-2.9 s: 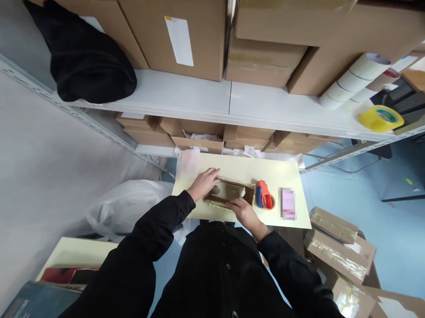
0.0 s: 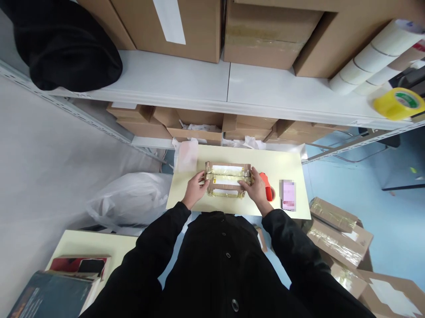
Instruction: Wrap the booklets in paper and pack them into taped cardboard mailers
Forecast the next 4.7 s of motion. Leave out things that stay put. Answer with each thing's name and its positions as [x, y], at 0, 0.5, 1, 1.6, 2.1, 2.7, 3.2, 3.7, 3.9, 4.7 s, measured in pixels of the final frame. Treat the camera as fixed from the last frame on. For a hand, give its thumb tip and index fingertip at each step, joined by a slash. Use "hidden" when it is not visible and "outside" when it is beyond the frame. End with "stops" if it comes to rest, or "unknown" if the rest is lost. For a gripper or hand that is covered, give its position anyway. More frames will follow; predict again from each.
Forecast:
small cardboard mailer box: [227, 179] [224, 183] [222, 193] [226, 186] [225, 188] [217, 195] [217, 194] [217, 194] [217, 194] [227, 193]
orange and blue tape dispenser: [267, 186] [267, 186] [267, 186] [267, 188] [264, 182] [217, 180] [218, 181] [224, 181] [229, 181] [232, 180]
left hand: [208, 181]/[205, 172] [205, 185]/[203, 176] [206, 188]/[205, 180] [215, 196]/[218, 183] [214, 202]/[217, 186] [211, 198]/[213, 190] [206, 172]/[209, 176] [199, 175]/[198, 178] [198, 176]/[197, 180] [210, 185]/[205, 179]
right hand: [240, 180]/[251, 167] [237, 186]/[247, 171] [237, 191]/[240, 177] [251, 187]/[255, 179] [263, 189]/[264, 190] [228, 174]/[237, 181] [229, 176]/[240, 182] [234, 176]/[246, 181] [239, 177]/[251, 182] [240, 176]/[250, 182]

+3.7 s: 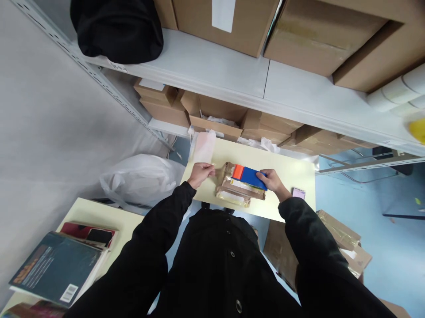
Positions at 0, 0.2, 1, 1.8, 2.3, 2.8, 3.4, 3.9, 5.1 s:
small cardboard mailer box: [237, 188] [237, 188] [241, 190] [251, 190] [253, 188] [246, 185] [245, 182] [244, 182] [247, 182]
orange and blue tape dispenser: [249, 177] [253, 178] [254, 177] [260, 181] [277, 185] [291, 191] [284, 188] [295, 193] [286, 186]
left hand: [219, 167]/[217, 170] [217, 168]/[215, 172] [223, 180]/[219, 173] [233, 190]/[238, 165] [233, 190]/[239, 170] [221, 185]/[227, 168] [256, 208]/[270, 184] [255, 197]/[264, 183] [230, 181]/[222, 159]
right hand: [255, 174]/[265, 182] [260, 176]/[270, 183] [260, 175]/[269, 183] [262, 179]/[267, 186] [279, 183]/[287, 191] [295, 190]/[301, 198] [276, 186]/[283, 191] [291, 193]/[296, 198] [278, 196]/[278, 196]

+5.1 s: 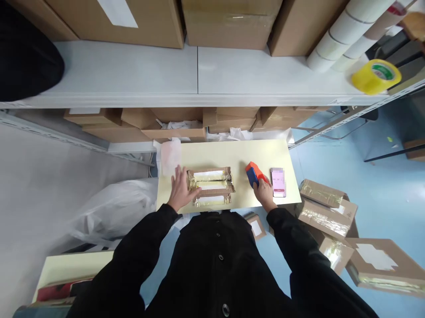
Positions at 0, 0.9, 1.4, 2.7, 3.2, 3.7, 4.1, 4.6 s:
small cardboard mailer box: [211, 185] [215, 186] [216, 182] [218, 182] [220, 182] [220, 188] [221, 187] [219, 184]
left hand: [200, 187]/[186, 167] [194, 182]/[193, 175] unknown
right hand: [256, 183]/[256, 183] [233, 174]/[232, 173] [235, 183]/[236, 175] [232, 185]/[227, 182] [229, 195]/[222, 194] [234, 207]/[233, 194] [237, 203]/[239, 191] [236, 201]/[237, 166]

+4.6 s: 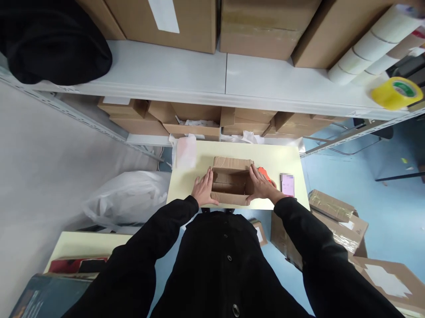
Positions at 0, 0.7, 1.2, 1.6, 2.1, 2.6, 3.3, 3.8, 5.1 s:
small cardboard mailer box: [231, 181] [227, 174] [228, 175] [227, 175] [227, 178] [230, 177] [227, 176] [229, 175] [229, 172]
pink booklet wrapped in white paper: [186, 151] [185, 149] [185, 148] [185, 149] [213, 160] [235, 174] [227, 173] stops
left hand: [219, 204]/[213, 172] [187, 156]/[176, 155] [187, 155]/[175, 156] [183, 157]/[177, 151] [199, 157]/[200, 152] [229, 170]/[233, 167] [198, 178]/[194, 176] [195, 176]/[207, 172] [211, 177]/[205, 167]
right hand: [246, 200]/[249, 166] [242, 187]/[246, 160] [242, 187]/[246, 160] [241, 187]/[246, 160] [241, 188]/[245, 161] [242, 188]/[249, 160] [243, 191]/[247, 160] [246, 182]/[264, 160] [250, 162]/[256, 148]

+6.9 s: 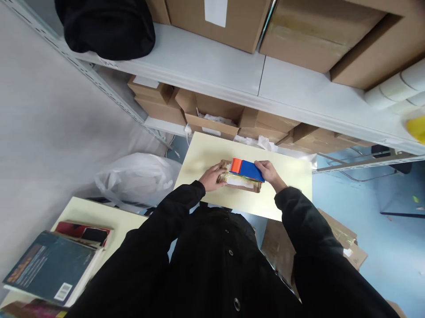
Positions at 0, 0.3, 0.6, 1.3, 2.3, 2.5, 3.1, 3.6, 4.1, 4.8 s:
orange and blue tape dispenser: [247, 170] [249, 169] [249, 170] [251, 172] [248, 172] [250, 173] [293, 184] [276, 180] [293, 181] [275, 184]
left hand: [225, 184]/[228, 172] [229, 163]/[229, 164] [236, 165]/[235, 166] [216, 165]/[212, 167] [226, 189]/[232, 160] [223, 185]/[230, 161] [220, 184]/[229, 161] [222, 186]/[230, 162] [221, 186]/[230, 162] [223, 183]/[217, 165]
right hand: [254, 161]/[262, 171] [256, 162]/[264, 172] [257, 163]/[264, 173] [256, 165]/[264, 175] [252, 165]/[259, 177] [252, 167]/[256, 176] [295, 178]/[302, 188] [270, 174]/[275, 179] [273, 182]/[272, 183] [271, 192]/[272, 189]

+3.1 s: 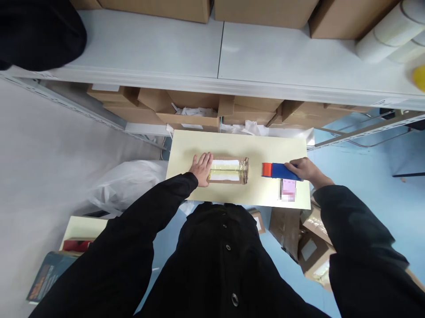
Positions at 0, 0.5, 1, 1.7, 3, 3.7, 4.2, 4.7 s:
small cardboard mailer box: [226, 170] [228, 170] [226, 169] [224, 169] [219, 177] [219, 177] [221, 181] [221, 181]
orange and blue tape dispenser: [279, 171] [259, 170] [278, 168] [264, 172] [264, 174] [264, 173] [269, 186] [273, 188]
left hand: [206, 182]/[212, 156] [208, 183]/[212, 156] [208, 183]/[213, 157] [206, 181]/[200, 163] [204, 172]/[200, 171] [214, 161]/[213, 154] [269, 170]/[261, 175] [273, 169]/[264, 174]
right hand: [282, 163]/[291, 173] [255, 163]/[263, 167] [260, 171]/[260, 172] [262, 179]/[263, 177] [237, 172]/[236, 171] [257, 182]/[260, 179] [272, 198]/[265, 199] [277, 202]/[268, 203]

